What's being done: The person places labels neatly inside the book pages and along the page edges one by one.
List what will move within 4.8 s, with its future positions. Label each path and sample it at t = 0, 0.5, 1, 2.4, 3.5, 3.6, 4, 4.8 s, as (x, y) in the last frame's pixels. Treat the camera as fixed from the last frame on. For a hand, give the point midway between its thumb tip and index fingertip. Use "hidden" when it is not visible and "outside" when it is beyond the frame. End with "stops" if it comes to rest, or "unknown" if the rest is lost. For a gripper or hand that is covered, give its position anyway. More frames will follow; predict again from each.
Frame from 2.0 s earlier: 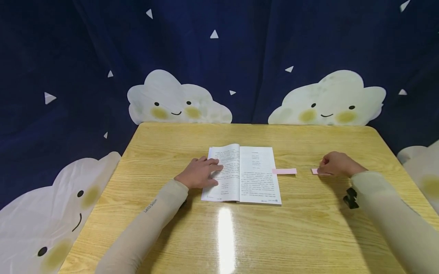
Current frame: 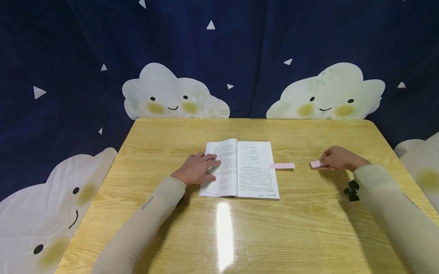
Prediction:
pink sticky label: (317, 164) (318, 162) (317, 166) (284, 185) (279, 188) stops
right hand: (322, 164) (323, 163) (320, 165) (289, 184) (284, 189) stops

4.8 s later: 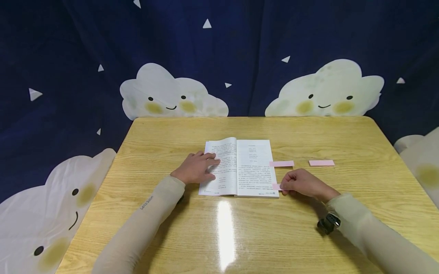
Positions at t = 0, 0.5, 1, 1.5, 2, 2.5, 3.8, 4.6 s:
right hand: (283, 188) (281, 189) (281, 188) (281, 188) (280, 188) (280, 189) (289, 183) (281, 179)

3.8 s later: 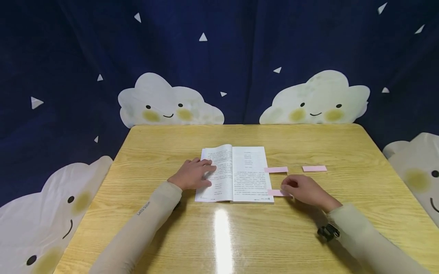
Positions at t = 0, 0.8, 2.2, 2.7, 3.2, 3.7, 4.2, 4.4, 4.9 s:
pink sticky label: (278, 193) (276, 193) (276, 193) (278, 190) (278, 192) (271, 185) (273, 173) (270, 175) hidden
right hand: (283, 187) (275, 183) (271, 186) (272, 183) (273, 184) (269, 177) (276, 163) (274, 171) (258, 173)

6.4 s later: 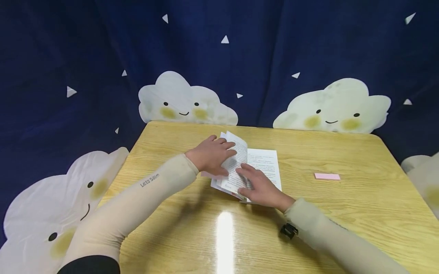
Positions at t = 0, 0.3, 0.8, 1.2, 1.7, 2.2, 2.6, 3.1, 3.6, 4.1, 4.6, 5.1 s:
left hand: (234, 164) (233, 170) (235, 175) (230, 178) (225, 179) stops
right hand: (240, 179) (242, 180) (250, 189) (256, 194) (263, 194) (264, 195) (271, 195) (304, 179) (334, 171) (333, 179) stops

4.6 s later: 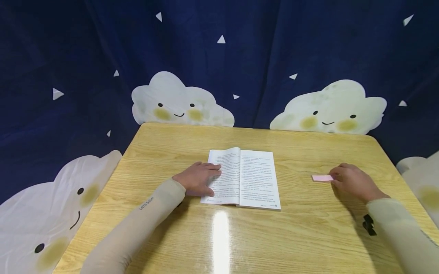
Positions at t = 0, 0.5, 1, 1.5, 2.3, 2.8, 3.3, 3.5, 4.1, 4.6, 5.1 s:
right hand: (332, 179) (330, 182) (329, 181) (325, 180) (325, 179) (323, 179) (325, 179) stops

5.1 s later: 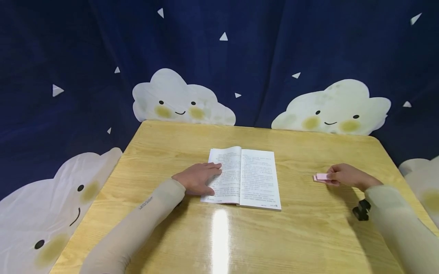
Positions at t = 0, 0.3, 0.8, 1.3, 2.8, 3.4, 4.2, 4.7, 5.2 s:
pink sticky label: (323, 177) (323, 177) (304, 176) (285, 174) (279, 176) stops
right hand: (328, 179) (329, 178) (309, 176) (290, 174) (283, 176) stops

